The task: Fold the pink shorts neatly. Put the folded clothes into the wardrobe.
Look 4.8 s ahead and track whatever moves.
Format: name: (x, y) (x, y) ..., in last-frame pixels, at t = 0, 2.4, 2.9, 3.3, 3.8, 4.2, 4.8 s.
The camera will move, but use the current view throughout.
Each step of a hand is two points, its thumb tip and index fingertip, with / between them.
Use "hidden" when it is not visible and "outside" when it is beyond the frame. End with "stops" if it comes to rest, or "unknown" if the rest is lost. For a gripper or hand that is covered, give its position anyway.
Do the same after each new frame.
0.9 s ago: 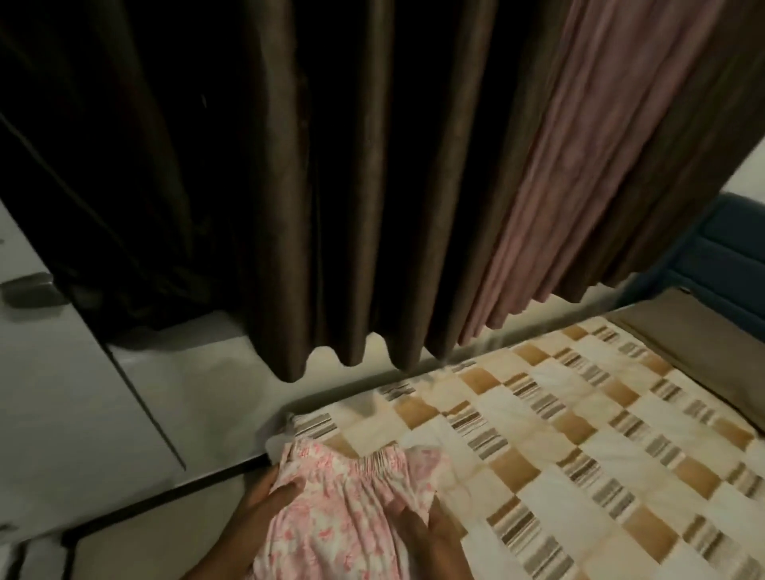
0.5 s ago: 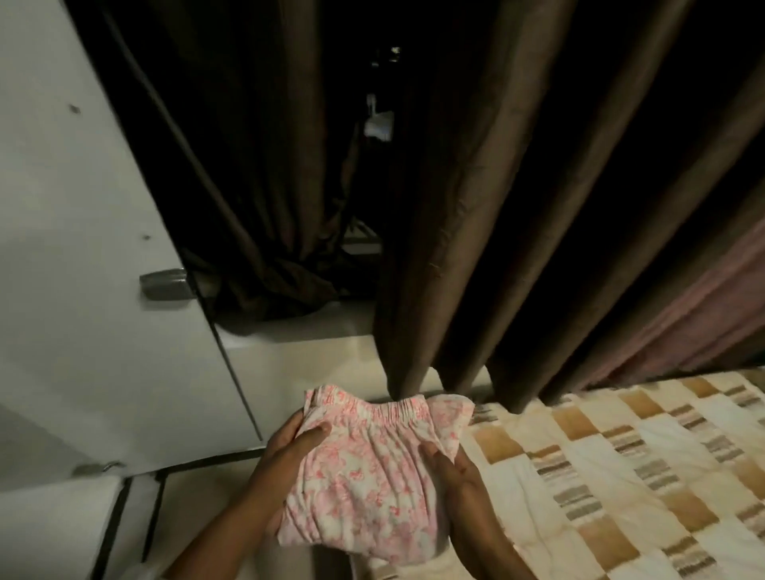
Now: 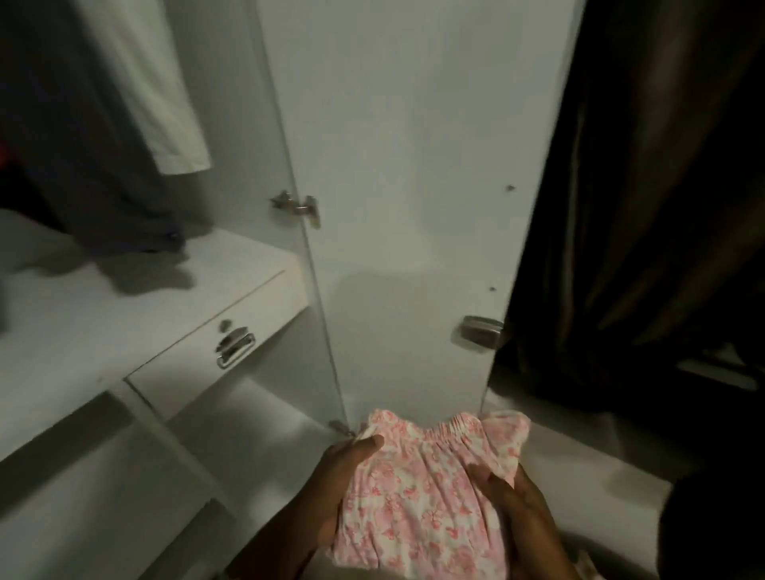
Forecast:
pink floral shorts: (428, 496) outside hidden hidden hidden hidden hidden
left hand: (393, 445)/(395, 446) outside outside unknown
right hand: (471, 471)/(469, 447) outside outside outside unknown

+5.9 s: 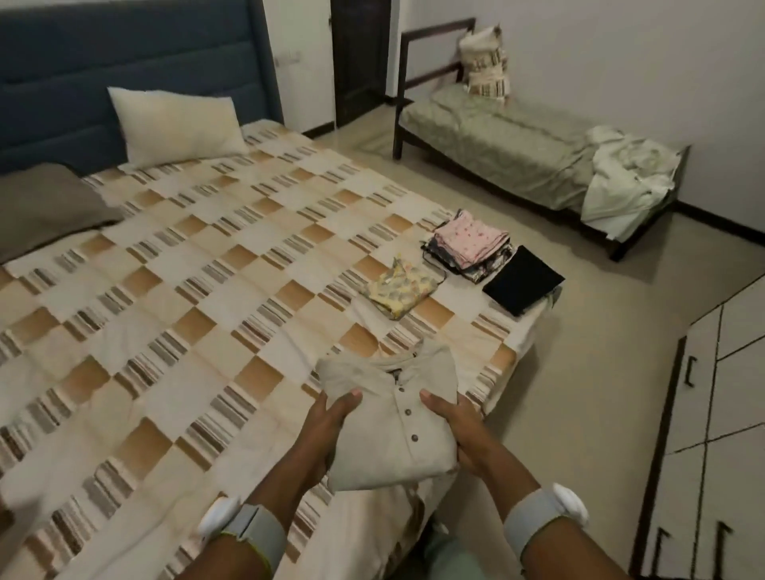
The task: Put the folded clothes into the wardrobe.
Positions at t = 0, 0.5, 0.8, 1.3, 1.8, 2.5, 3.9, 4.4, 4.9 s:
grey buttoned shirt: (390, 416) (414, 316) (404, 289) (394, 289) (393, 444) outside outside outside outside
yellow floral garment: (400, 288) (400, 288) (400, 288) (411, 309) (395, 485) outside outside outside outside
left hand: (366, 393)/(356, 382) (394, 314)/(386, 308) (392, 288)/(381, 289) (392, 285)/(374, 300) (383, 430)/(369, 431) outside/(503, 574) outside unknown
right hand: (416, 394)/(420, 389) (438, 292)/(438, 290) (418, 272)/(419, 272) (403, 274)/(408, 284) (406, 433)/(406, 441) outside unknown

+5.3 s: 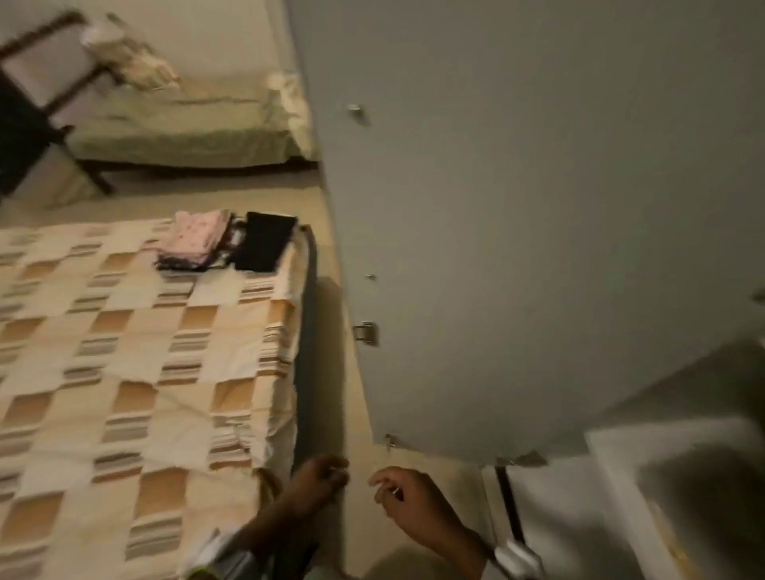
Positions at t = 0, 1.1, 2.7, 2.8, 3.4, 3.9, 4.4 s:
clothes stack with pink striped top: (197, 239) (197, 239) hidden hidden hidden (185, 355) (221, 401)
left hand: (341, 484)/(346, 482) (91, 409)/(96, 408) unknown
right hand: (381, 492)/(364, 487) (170, 350)/(166, 350) unknown

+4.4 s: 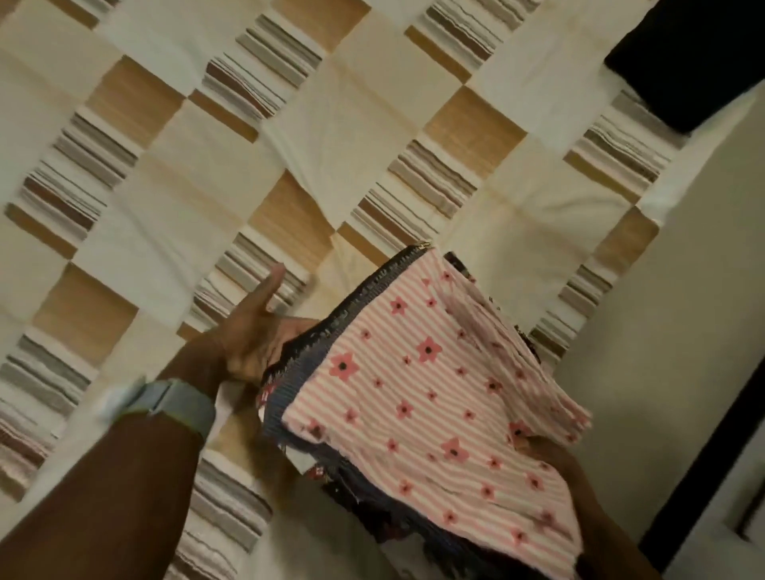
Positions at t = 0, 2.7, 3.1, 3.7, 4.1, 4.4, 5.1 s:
clothes stack with pink striped top: (430, 413) hidden hidden outside outside stops

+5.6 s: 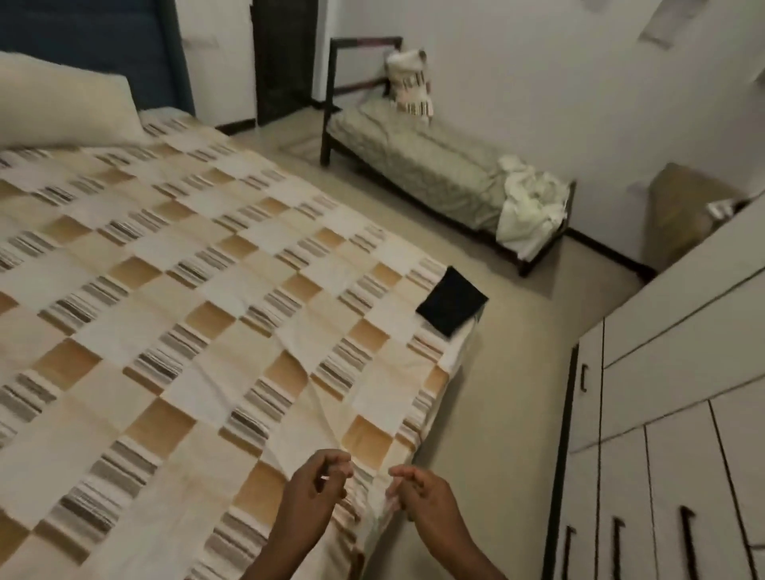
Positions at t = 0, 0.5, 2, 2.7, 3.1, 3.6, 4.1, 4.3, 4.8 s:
folded black garment: (452, 301) (452, 301) (372, 394) (301, 537) outside outside outside outside outside
left hand: (341, 466)/(350, 464) (373, 398)/(373, 397) (336, 375)/(343, 385) (293, 523)/(283, 524) outside outside outside outside outside
right hand: (403, 485)/(390, 481) (442, 373)/(436, 376) (385, 409)/(377, 408) (320, 571)/(327, 553) outside outside outside outside outside

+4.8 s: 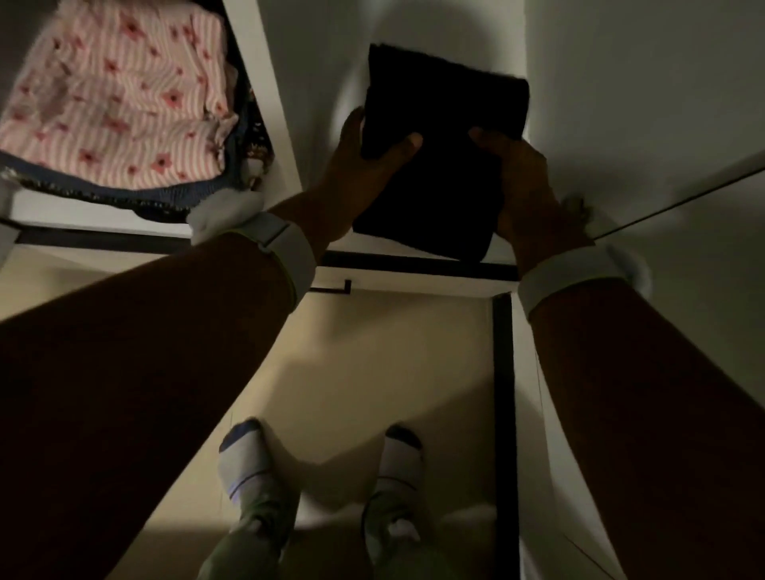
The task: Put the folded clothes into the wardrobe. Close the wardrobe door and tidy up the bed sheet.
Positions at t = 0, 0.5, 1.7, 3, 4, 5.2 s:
folded black garment: (440, 149) (426, 142) hidden hidden hidden hidden
left hand: (408, 146)/(372, 121) (385, 229)/(379, 179) unknown
right hand: (468, 146)/(469, 152) (454, 206)/(468, 189) unknown

